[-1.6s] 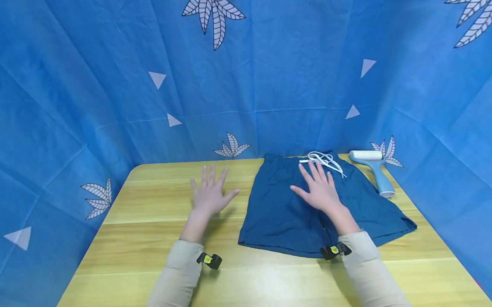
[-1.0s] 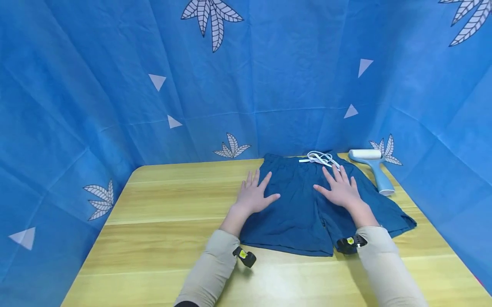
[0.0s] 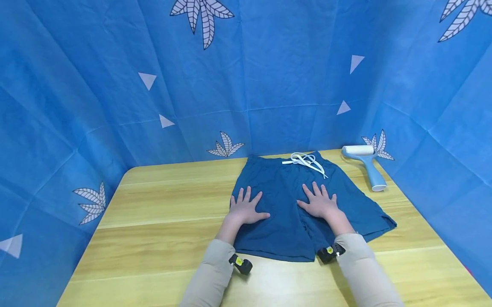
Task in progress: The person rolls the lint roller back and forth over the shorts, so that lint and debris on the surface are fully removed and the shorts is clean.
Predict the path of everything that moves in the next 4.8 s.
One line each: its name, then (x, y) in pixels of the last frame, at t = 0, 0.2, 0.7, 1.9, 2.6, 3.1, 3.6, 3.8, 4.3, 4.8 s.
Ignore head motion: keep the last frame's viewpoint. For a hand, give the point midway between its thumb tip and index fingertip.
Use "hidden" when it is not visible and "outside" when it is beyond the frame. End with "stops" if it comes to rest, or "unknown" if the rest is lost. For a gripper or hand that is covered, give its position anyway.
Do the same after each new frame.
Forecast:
dark teal shorts with white drawstring: (294, 206) (289, 207) (275, 211) (252, 216) stops
right hand: (302, 192) (297, 193) (285, 196) (262, 201) (278, 181) (320, 157) (370, 149) (376, 155) (374, 169) (371, 171)

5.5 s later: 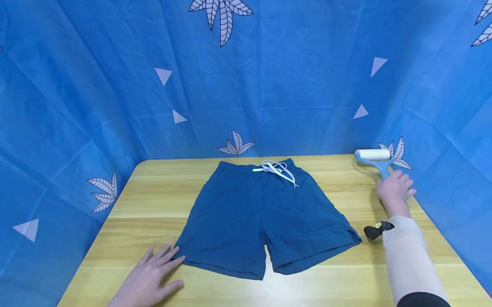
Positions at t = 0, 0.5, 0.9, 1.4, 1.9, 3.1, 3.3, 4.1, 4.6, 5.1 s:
blue and white lint roller: (381, 165) (376, 155) (358, 149) (317, 153) (266, 167) (196, 222) (194, 224) (213, 209) (248, 187) (251, 176)
right hand: (388, 177) (385, 169) (371, 161) (334, 160) (283, 167) (206, 208) (203, 210) (224, 200) (257, 182) (262, 172)

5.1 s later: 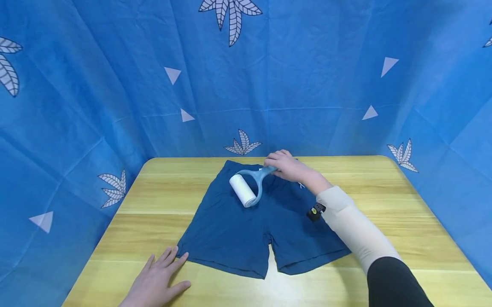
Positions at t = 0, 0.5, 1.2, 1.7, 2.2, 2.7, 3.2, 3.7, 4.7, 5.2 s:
blue and white lint roller: (258, 176) (235, 176) (205, 209) (223, 189) (254, 173) (274, 165) (270, 157) (236, 167) (225, 177) (252, 164)
right hand: (269, 172) (248, 171) (214, 198) (233, 181) (264, 169) (285, 163) (282, 154) (249, 164) (234, 168) (261, 158)

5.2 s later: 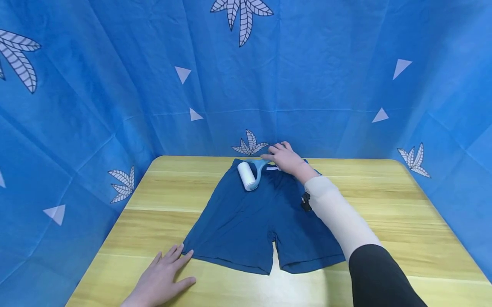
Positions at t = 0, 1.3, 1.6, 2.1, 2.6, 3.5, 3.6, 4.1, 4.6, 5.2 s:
blue and white lint roller: (259, 165) (281, 153) (262, 166) (231, 206) (226, 223) (290, 207) (297, 205) (308, 197) (274, 200) (247, 234)
right hand: (268, 159) (292, 150) (273, 161) (241, 198) (237, 218) (300, 204) (306, 203) (318, 195) (284, 199) (258, 231)

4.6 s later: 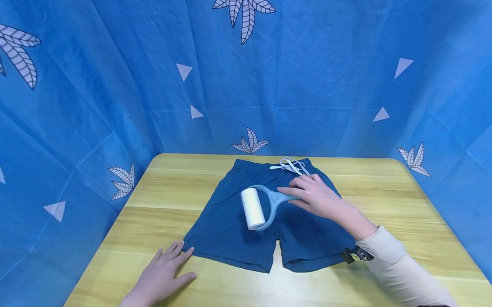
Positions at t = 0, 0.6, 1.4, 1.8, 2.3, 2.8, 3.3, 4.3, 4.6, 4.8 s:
blue and white lint roller: (275, 199) (248, 231) (310, 235) (324, 228) (312, 199) (274, 172) (261, 173) (327, 173) (346, 175) (353, 175)
right hand: (285, 197) (259, 229) (320, 234) (334, 227) (323, 198) (284, 173) (271, 173) (338, 173) (355, 175) (363, 176)

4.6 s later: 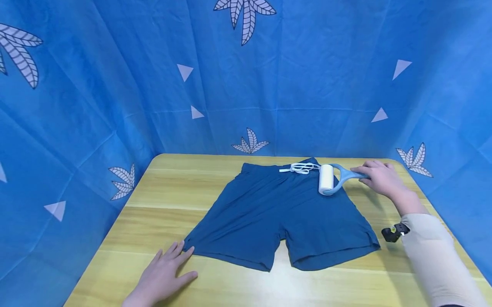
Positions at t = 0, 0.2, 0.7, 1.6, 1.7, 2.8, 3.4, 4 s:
blue and white lint roller: (345, 175) (352, 175) (364, 178) (324, 183) (318, 184) (345, 194) (384, 198) (374, 193)
right hand: (355, 175) (363, 176) (374, 179) (335, 182) (328, 184) (356, 193) (395, 198) (387, 194)

